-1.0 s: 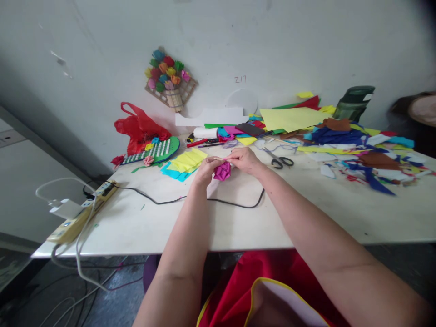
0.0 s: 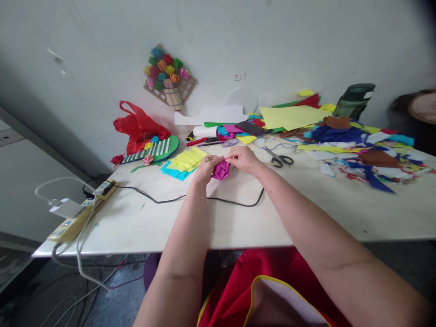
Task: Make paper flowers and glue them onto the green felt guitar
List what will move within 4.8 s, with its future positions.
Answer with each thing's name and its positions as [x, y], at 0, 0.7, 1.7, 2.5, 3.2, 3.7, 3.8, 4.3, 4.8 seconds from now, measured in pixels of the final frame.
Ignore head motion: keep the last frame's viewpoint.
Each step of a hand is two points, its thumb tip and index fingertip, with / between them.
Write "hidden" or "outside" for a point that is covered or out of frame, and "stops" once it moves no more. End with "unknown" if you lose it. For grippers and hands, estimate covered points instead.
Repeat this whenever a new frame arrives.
magenta paper flower: [221, 169] [222, 169] [220, 163] [222, 161] [220, 161] [220, 160] [221, 160] [219, 162] [220, 164]
left hand: [225, 157]/[220, 164] [225, 160]/[223, 163] [221, 153]/[218, 160] [224, 161]/[219, 156] [221, 159]/[217, 155] [220, 158]/[217, 155] [219, 156]/[217, 155] [214, 149]/[215, 155] [218, 154]/[216, 159]

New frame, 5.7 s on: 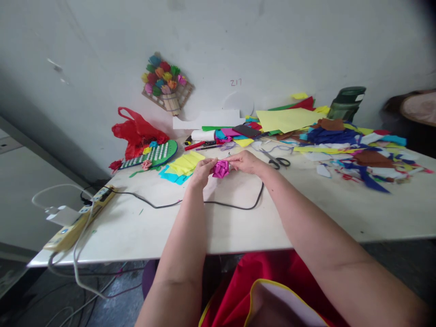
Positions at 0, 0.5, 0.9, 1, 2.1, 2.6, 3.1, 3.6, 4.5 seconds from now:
magenta paper flower: [221, 169] [221, 167] [221, 166] [221, 166] [220, 167] [216, 164] [203, 160] [205, 160] [209, 160]
thin wooden stick: [228, 161] [228, 160] [226, 157] [225, 158] [223, 157] [225, 157] [231, 163] [232, 158] [287, 176]
left hand: [220, 159]/[217, 166] [218, 160]/[218, 162] [221, 166]/[220, 160] [221, 166]/[220, 160] [220, 166]/[219, 159] [217, 165]/[217, 157] [206, 159]/[202, 153] [205, 158]/[203, 153] [210, 159]/[208, 153]
right hand: [230, 164]/[222, 161] [230, 162]/[221, 159] [231, 159]/[221, 156] [232, 160]/[220, 157] [229, 160]/[220, 154] [228, 159]/[226, 157] [231, 165]/[232, 167] [237, 159]/[234, 159] [241, 161]/[243, 155]

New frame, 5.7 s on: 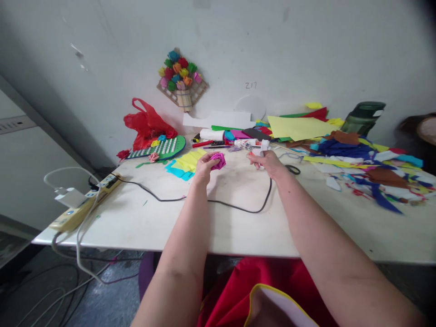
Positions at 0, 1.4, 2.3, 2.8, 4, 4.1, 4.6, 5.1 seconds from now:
white hot glue gun: [251, 146] [244, 151] [244, 151] hidden [243, 150] [243, 150] [242, 152] [245, 149]

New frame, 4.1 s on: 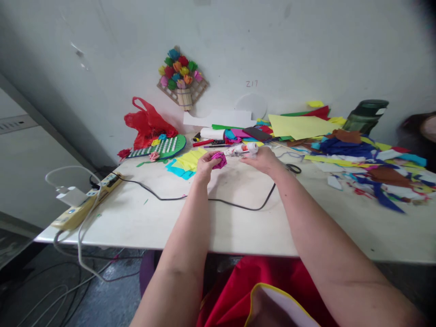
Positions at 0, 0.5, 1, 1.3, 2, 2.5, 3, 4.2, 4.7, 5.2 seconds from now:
magenta paper flower: [219, 160] [218, 161] [217, 160] [216, 159] [218, 158] [223, 160] [226, 162] [229, 166] [230, 167] [227, 163]
white hot glue gun: [244, 149] [242, 151] [245, 148] [250, 142] [238, 160] [237, 164] stops
left hand: [222, 159]/[220, 153] [221, 158]/[219, 153] [219, 158]/[217, 152] [218, 157]/[216, 153] [219, 158]/[217, 151] [224, 160]/[223, 153] [228, 163]/[227, 156] [232, 166]/[230, 159] [232, 167]/[231, 159] [230, 162]/[227, 155]
right hand: [241, 160]/[245, 156] [241, 159]/[244, 154] [242, 158]/[245, 156] [243, 151]/[249, 156] [245, 167]/[241, 156] [242, 170]/[235, 161] [243, 157]/[237, 155] [235, 162]/[234, 162] [235, 163]/[234, 163] [235, 159]/[235, 158]

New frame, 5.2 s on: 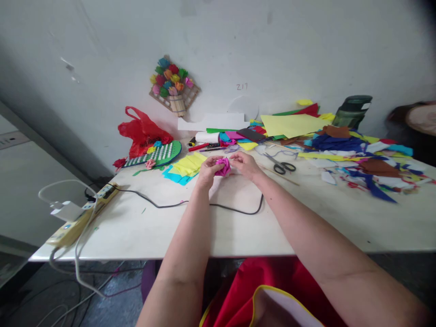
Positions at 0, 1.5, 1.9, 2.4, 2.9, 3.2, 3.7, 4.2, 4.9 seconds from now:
left hand: [225, 165]/[222, 159] [223, 165]/[219, 151] [224, 166]/[221, 155] [229, 170]/[226, 156] [223, 163]/[218, 153] [218, 160]/[214, 154] [221, 161]/[218, 160] [225, 165]/[221, 155] [228, 168]/[226, 157]
right hand: [230, 162]/[230, 160] [229, 163]/[230, 164] [227, 162]/[227, 157] [232, 147]/[225, 151] [241, 152]/[235, 155] [253, 152]/[249, 146] [234, 157]/[233, 155] [231, 159]/[228, 156] [234, 161]/[227, 160]

